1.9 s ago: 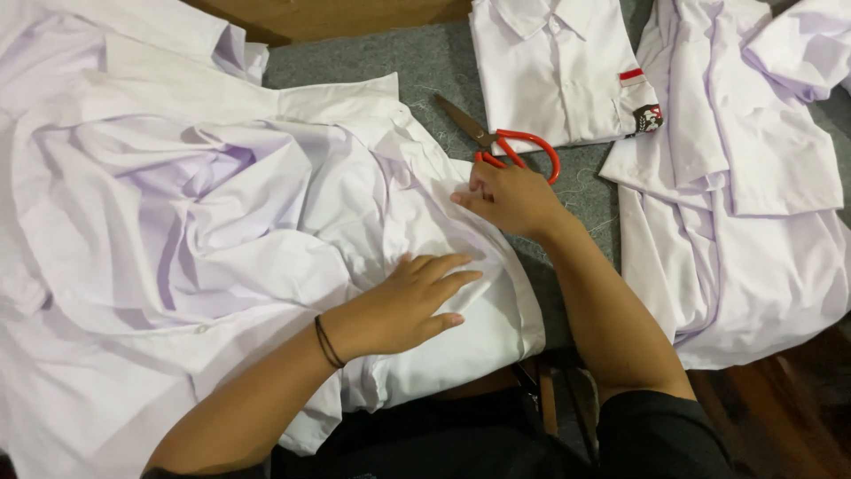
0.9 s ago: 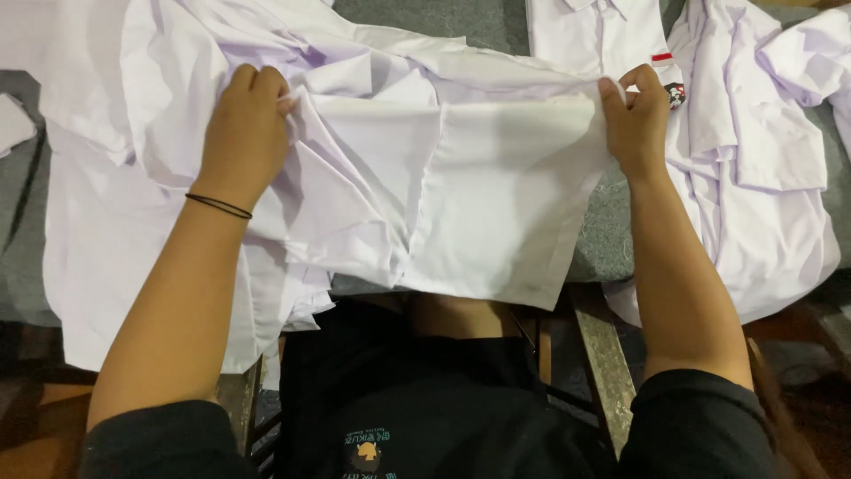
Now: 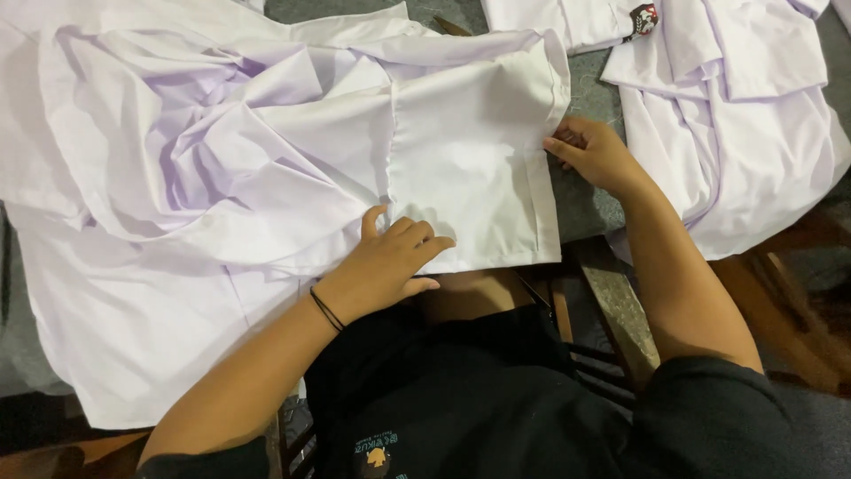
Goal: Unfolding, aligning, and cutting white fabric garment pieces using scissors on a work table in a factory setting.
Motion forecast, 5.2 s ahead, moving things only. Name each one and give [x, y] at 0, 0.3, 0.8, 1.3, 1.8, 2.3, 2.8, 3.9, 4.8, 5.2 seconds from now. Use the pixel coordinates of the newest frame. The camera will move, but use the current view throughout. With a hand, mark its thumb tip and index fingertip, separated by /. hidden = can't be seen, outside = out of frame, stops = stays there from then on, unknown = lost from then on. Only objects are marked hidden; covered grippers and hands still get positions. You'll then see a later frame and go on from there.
red-handled scissors: [455, 28] [455, 28] [455, 28] [455, 28] hidden hidden hidden hidden [628, 245] [618, 246]
left hand: [433, 285]/[446, 245] [418, 262]/[421, 249] [375, 216]/[387, 215] [491, 252]/[510, 232] [492, 246]/[499, 232] [491, 245]/[498, 233] [495, 245]/[499, 234] [522, 241]/[528, 228] [519, 225]/[509, 228] [522, 224]/[511, 227]
right hand: [548, 142]/[548, 135] [548, 120]/[550, 123] [545, 106]/[539, 104] [527, 235]/[520, 225] [518, 229]/[518, 223] [519, 223]/[523, 217] [529, 199]/[532, 197] [545, 104]/[538, 73] [641, 279]/[645, 248] [629, 279]/[628, 237]

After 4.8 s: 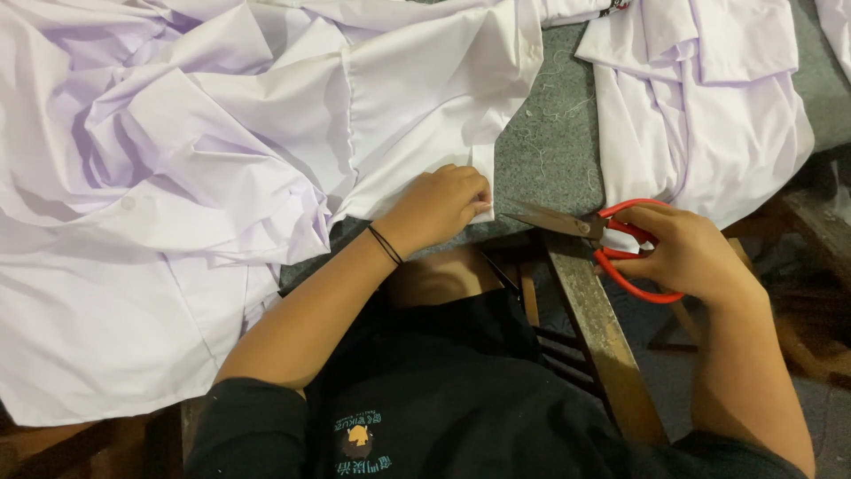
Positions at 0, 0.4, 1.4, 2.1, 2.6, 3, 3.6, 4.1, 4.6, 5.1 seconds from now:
red-handled scissors: [596, 232] [585, 232] [570, 230] [573, 229] [581, 232] [572, 237] [576, 224] [583, 129] [564, 118] [561, 116]
left hand: [488, 207]/[478, 210] [491, 206]/[480, 209] [484, 202]/[489, 210] [486, 205]/[482, 209] [485, 204]/[485, 204] [466, 198]/[487, 204] [473, 186]/[484, 189] [427, 199]/[433, 180] [428, 223]/[426, 222] [456, 261]/[466, 225]
right hand: [609, 265]/[614, 233] [597, 264]/[598, 221] [582, 255]/[592, 227] [585, 255]/[597, 220] [590, 257]/[614, 229] [578, 259]/[600, 227] [583, 245]/[604, 215] [572, 157]/[602, 140] [556, 144]/[590, 132] [547, 189]/[548, 162]

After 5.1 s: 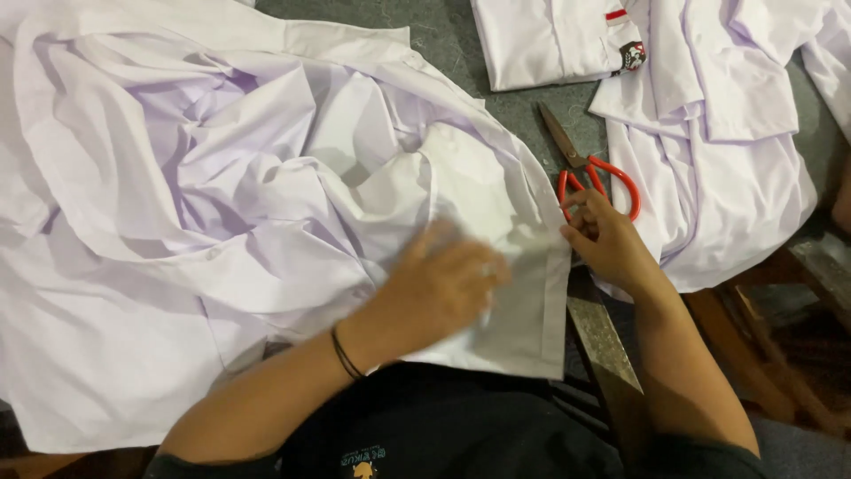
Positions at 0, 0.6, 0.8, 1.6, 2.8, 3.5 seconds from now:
left hand: [481, 303]/[490, 269] [410, 275]/[427, 249] [410, 282]/[432, 251] [403, 296]/[420, 281] [436, 300]/[434, 278] [403, 185]/[389, 176]
right hand: [564, 234]/[565, 208] [544, 194]/[541, 183] [452, 235]/[447, 226] [432, 265]/[432, 247] [460, 232]/[457, 224] [430, 205]/[429, 182]

